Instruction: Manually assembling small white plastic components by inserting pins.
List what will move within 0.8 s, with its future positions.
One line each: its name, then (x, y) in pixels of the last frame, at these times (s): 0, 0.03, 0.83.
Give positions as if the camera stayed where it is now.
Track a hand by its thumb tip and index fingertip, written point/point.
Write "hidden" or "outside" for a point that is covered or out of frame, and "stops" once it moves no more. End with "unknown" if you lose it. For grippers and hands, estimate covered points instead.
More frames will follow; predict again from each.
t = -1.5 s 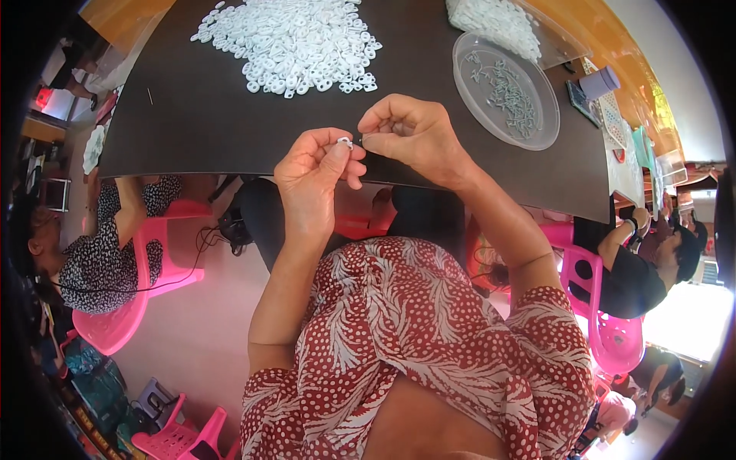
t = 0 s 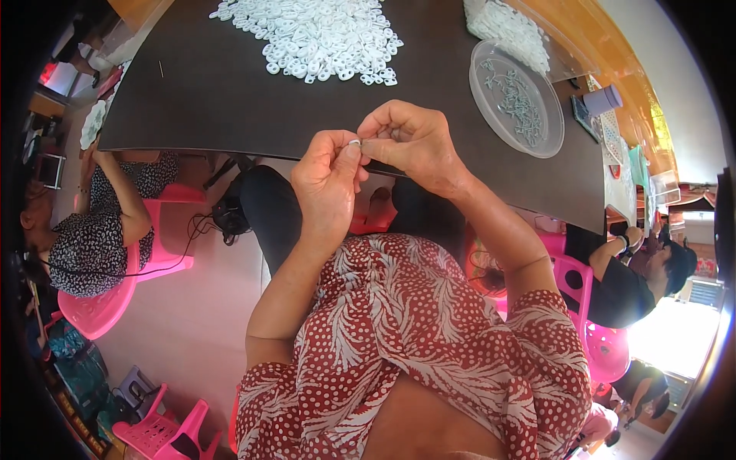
small white plastic component: (354, 143) (353, 143) (340, 137)
left hand: (356, 142)/(360, 144) (355, 142)/(360, 144) (338, 138)/(344, 133)

